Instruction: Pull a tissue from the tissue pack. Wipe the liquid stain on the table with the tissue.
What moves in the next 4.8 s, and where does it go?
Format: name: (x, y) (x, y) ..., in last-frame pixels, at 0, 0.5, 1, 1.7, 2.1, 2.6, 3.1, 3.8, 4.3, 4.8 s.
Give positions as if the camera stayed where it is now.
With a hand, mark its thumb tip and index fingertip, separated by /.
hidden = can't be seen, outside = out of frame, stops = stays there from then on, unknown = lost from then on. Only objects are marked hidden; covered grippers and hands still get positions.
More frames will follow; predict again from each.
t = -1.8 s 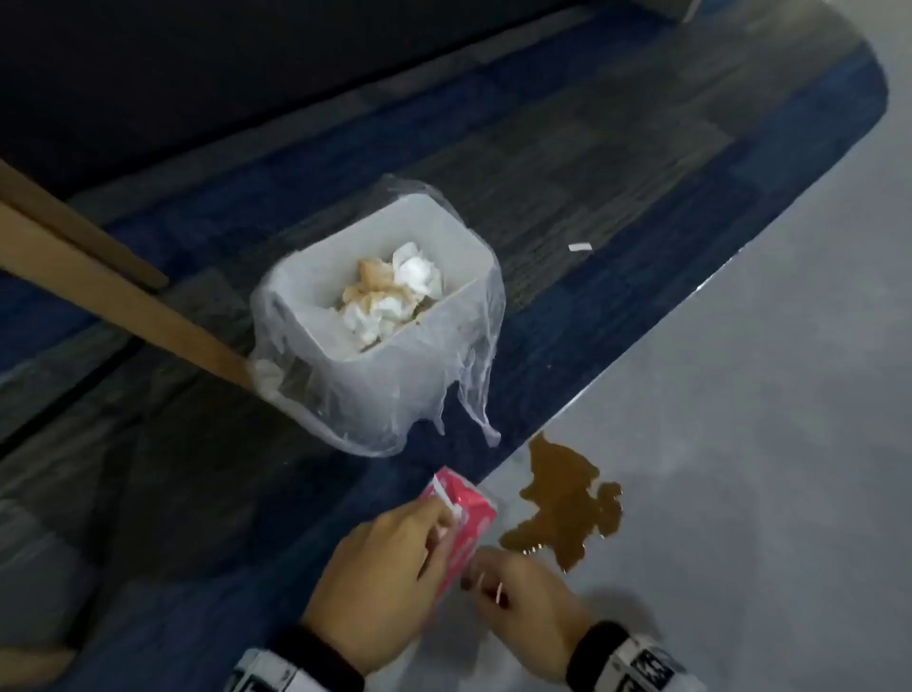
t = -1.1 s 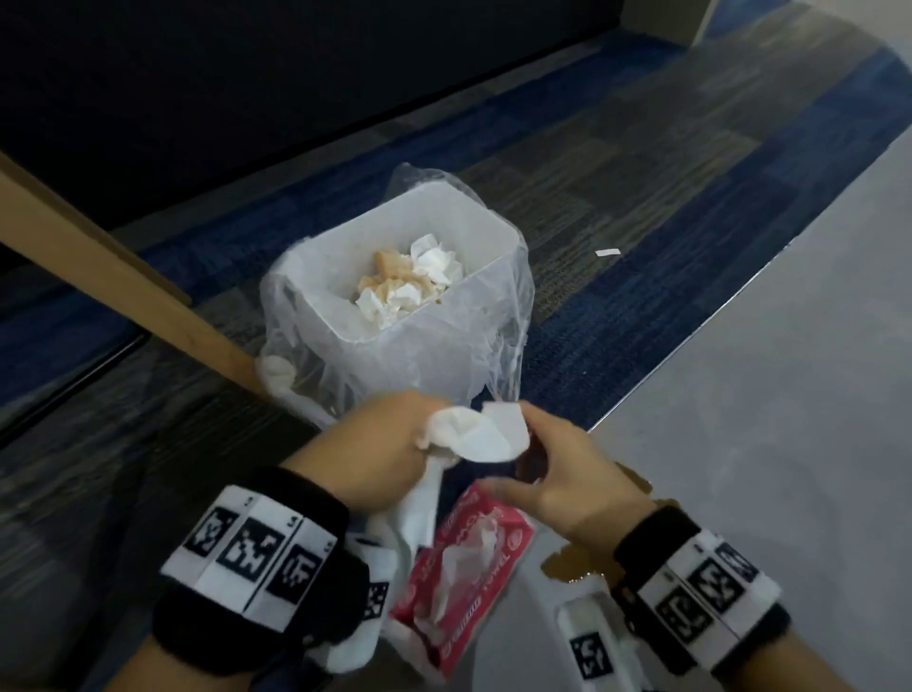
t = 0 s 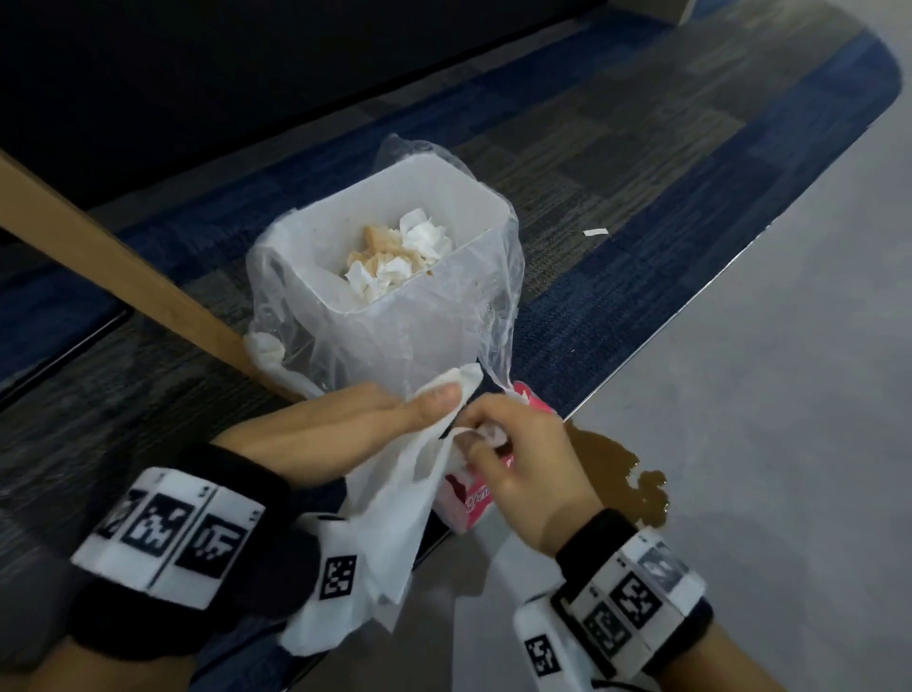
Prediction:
pink paper towel pack: (480, 465) (508, 440) (492, 453) (528, 425) stops
white tissue: (399, 492) (420, 484) (448, 473) (507, 439) (580, 435) (567, 452) (604, 463) (622, 460) (626, 403) (614, 389)
left hand: (475, 401)/(462, 462) (411, 477)/(395, 475) (441, 458)/(442, 469) (493, 438)/(516, 413) (574, 459)/(569, 469) (564, 452)/(572, 418) (594, 461)/(598, 455) (616, 436)/(619, 455) (623, 387)/(616, 398) (596, 418)/(568, 409)
right hand: (466, 434)/(457, 440) (453, 509)/(457, 461) (434, 508)/(432, 493) (486, 461)/(485, 431) (586, 433)/(555, 416) (563, 450)/(569, 411) (591, 472)/(595, 457) (619, 470)/(611, 450) (624, 411)/(621, 388) (622, 378)/(613, 373)

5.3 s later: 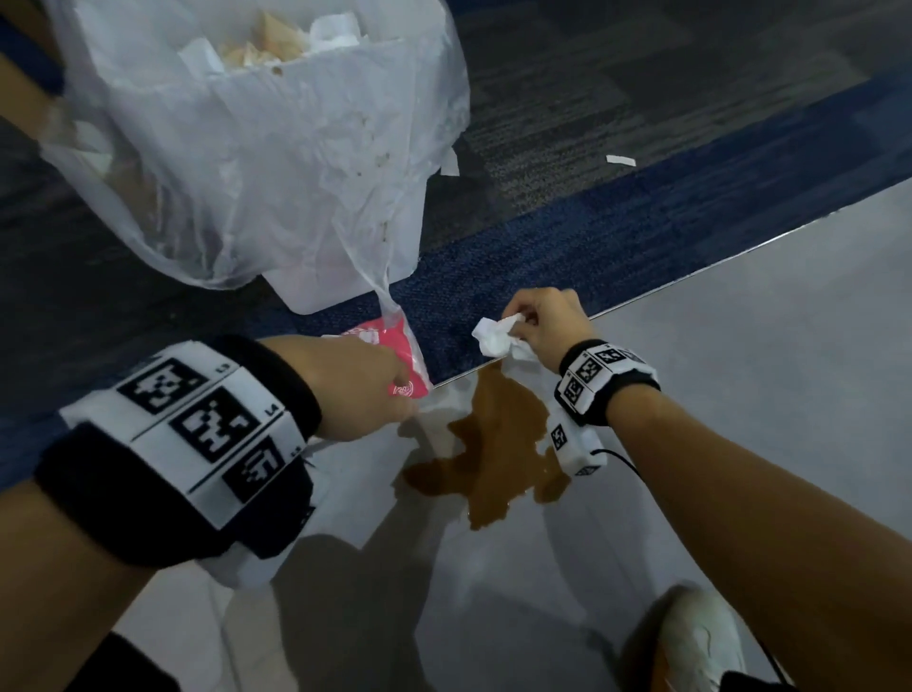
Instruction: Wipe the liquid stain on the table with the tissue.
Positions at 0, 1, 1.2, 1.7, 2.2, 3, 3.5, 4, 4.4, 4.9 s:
white tissue: (500, 338) (477, 358) (476, 359) (482, 372) (484, 380) (496, 373) (504, 395) (486, 378) (481, 406) (511, 378)
left hand: (425, 396)/(422, 388) (444, 398)/(438, 385) (452, 401)/(444, 391) (463, 409)/(458, 391) (466, 414)/(459, 394) (456, 411)/(449, 392) stops
right hand: (516, 330)/(505, 331) (509, 349)/(481, 352) (507, 351)/(480, 355) (508, 361)/(485, 366) (510, 369)/(487, 373) (515, 361)/(501, 364) (523, 383)/(505, 389) (501, 367)/(484, 372) (494, 393)/(479, 396) (528, 367)/(512, 372)

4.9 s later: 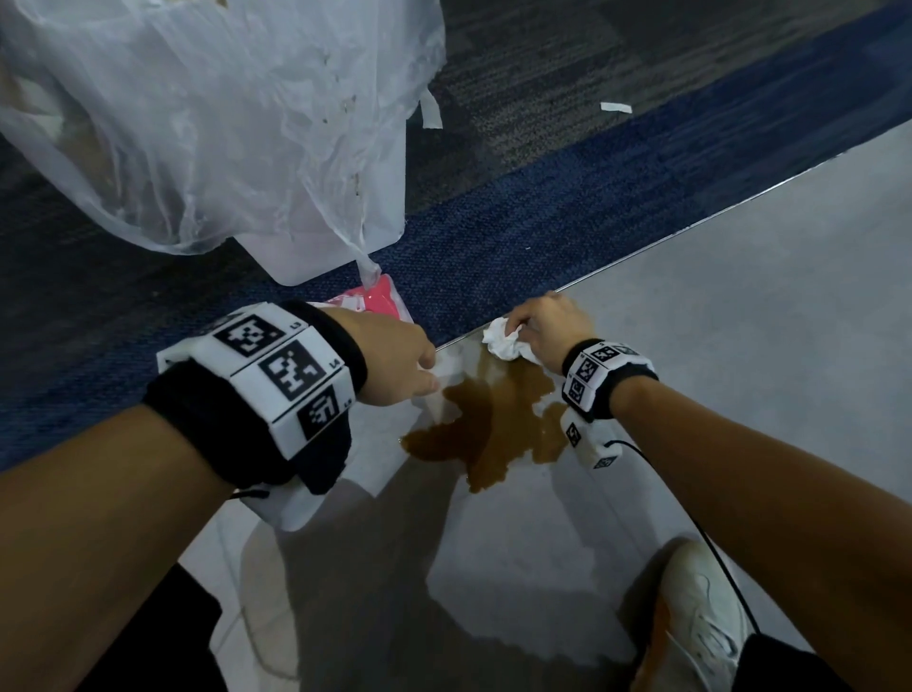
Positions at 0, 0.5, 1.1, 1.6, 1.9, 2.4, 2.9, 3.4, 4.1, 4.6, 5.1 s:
white tissue: (506, 341) (508, 371) (489, 343) (500, 360) (485, 343) (485, 346) (509, 380) (499, 349) (471, 361) (492, 408) (504, 346)
right hand: (523, 328)/(506, 334) (523, 361)/(507, 368) (499, 326)/(486, 334) (513, 337)/(499, 351) (497, 323)/(481, 331) (496, 324)/(478, 333) (520, 361)/(505, 373) (507, 331)/(495, 337) (480, 348)/(469, 352) (498, 390)/(489, 390) (517, 333)/(505, 335)

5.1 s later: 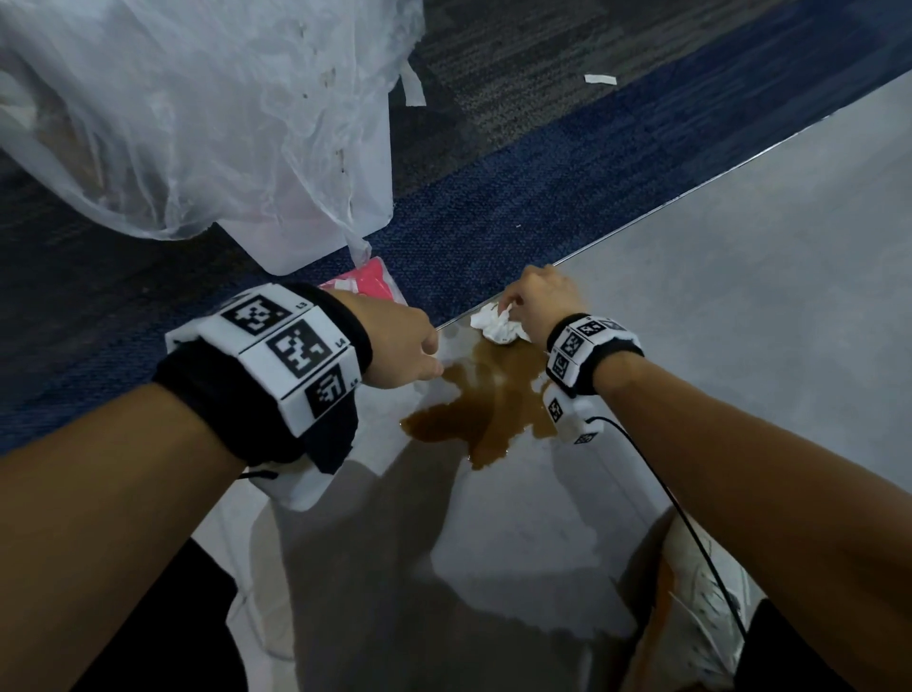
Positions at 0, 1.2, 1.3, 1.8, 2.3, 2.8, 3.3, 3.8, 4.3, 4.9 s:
white tissue: (499, 324) (503, 348) (505, 351) (536, 347) (533, 364) (528, 402) (537, 403) (505, 394) (418, 407) (406, 415)
left hand: (445, 363)/(438, 350) (447, 365)/(437, 348) (448, 365)/(441, 349) (452, 363)/(442, 348) (454, 370)/(444, 354) (455, 373)/(443, 358) (459, 373)/(447, 355) (443, 358)/(429, 346) (423, 350)/(416, 342) (433, 343)/(421, 335)
right hand: (511, 310)/(499, 313) (509, 330)/(500, 333) (511, 338)/(502, 341) (549, 336)/(541, 332) (545, 355)/(537, 352) (544, 392)/(533, 392) (554, 405)/(549, 399) (527, 394)/(518, 386) (443, 412)/(446, 401) (426, 419)/(425, 405)

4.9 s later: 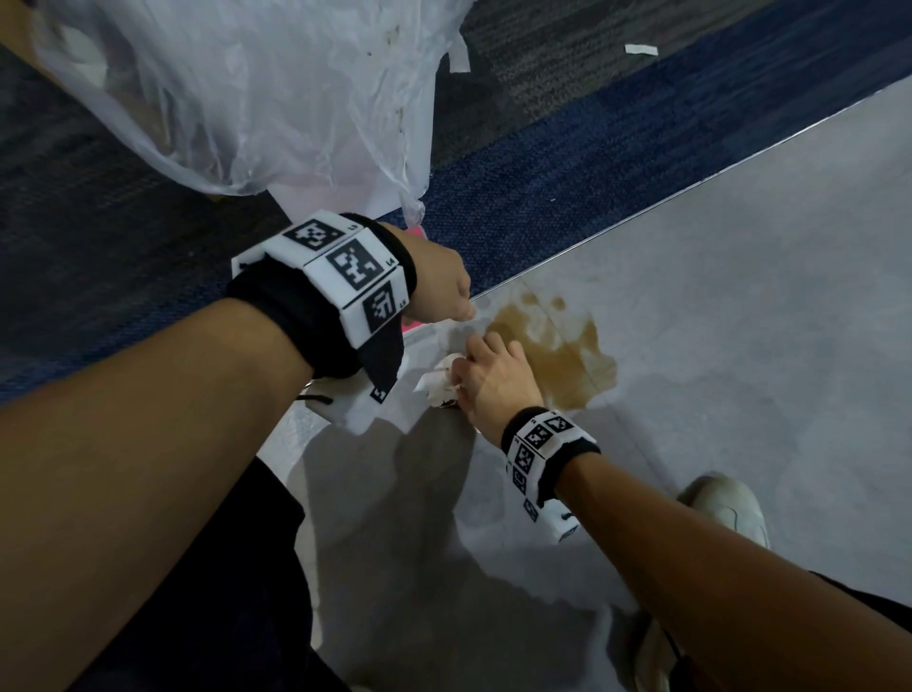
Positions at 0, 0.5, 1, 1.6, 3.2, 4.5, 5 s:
white tissue: (440, 381) (480, 381) (443, 375) (463, 381) (454, 381) (492, 398) (436, 408)
left hand: (478, 305)/(462, 300) (478, 311)/(460, 304) (467, 304)/(451, 306) (470, 311)/(456, 310) (358, 299)/(341, 311) (318, 249)/(316, 269) (310, 255)/(307, 272)
right hand: (460, 385)/(458, 372) (501, 385)/(501, 376) (469, 382)/(467, 367) (481, 382)/(476, 372) (474, 386)/(475, 380) (514, 394)/(505, 390) (456, 408)/(458, 390)

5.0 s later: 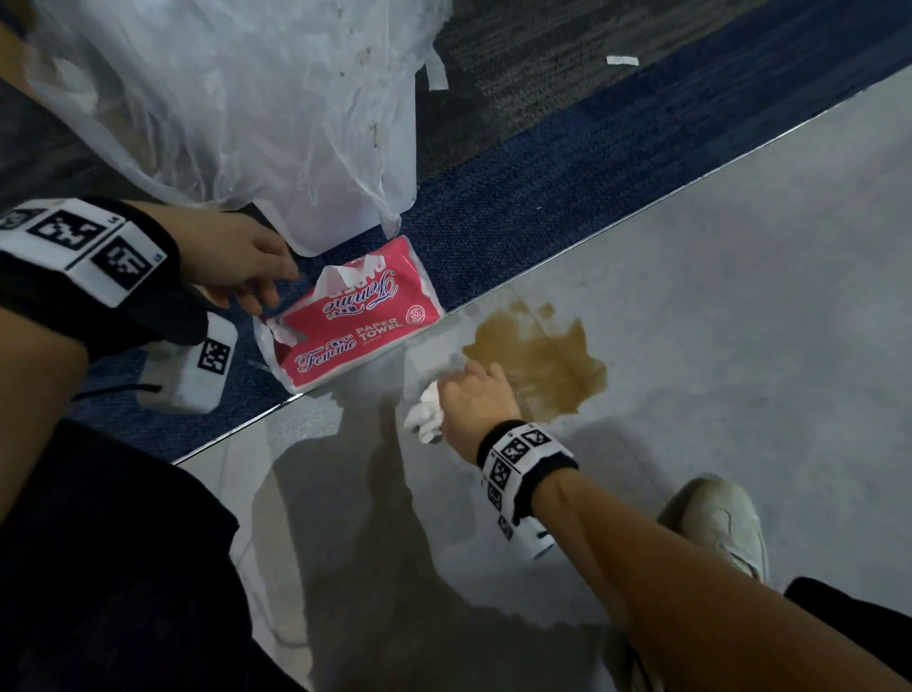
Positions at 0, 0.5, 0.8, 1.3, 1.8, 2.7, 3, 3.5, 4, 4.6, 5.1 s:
white tissue: (426, 415) (505, 384) (469, 355) (483, 350) (475, 341) (485, 319) (509, 322) (553, 364) (572, 339) (551, 376) (579, 348)
left hand: (296, 268)/(294, 284) (320, 264)/(315, 282) (319, 267)/(315, 285) (324, 266)/(320, 286) (324, 262)/(319, 281) (328, 272)/(305, 313) (327, 271)/(309, 308) (345, 267)/(326, 302) (339, 272)/(321, 304) (364, 266)/(344, 299) (367, 265)/(347, 296)
right hand: (446, 415)/(448, 397) (523, 382)/(526, 373) (493, 345)/(492, 335) (506, 342)/(507, 341) (494, 338)/(504, 323) (497, 320)/(515, 310) (523, 321)/(534, 309) (571, 355)/(572, 352) (589, 335)/(586, 332) (564, 375)/(565, 369) (602, 352)/(602, 347)

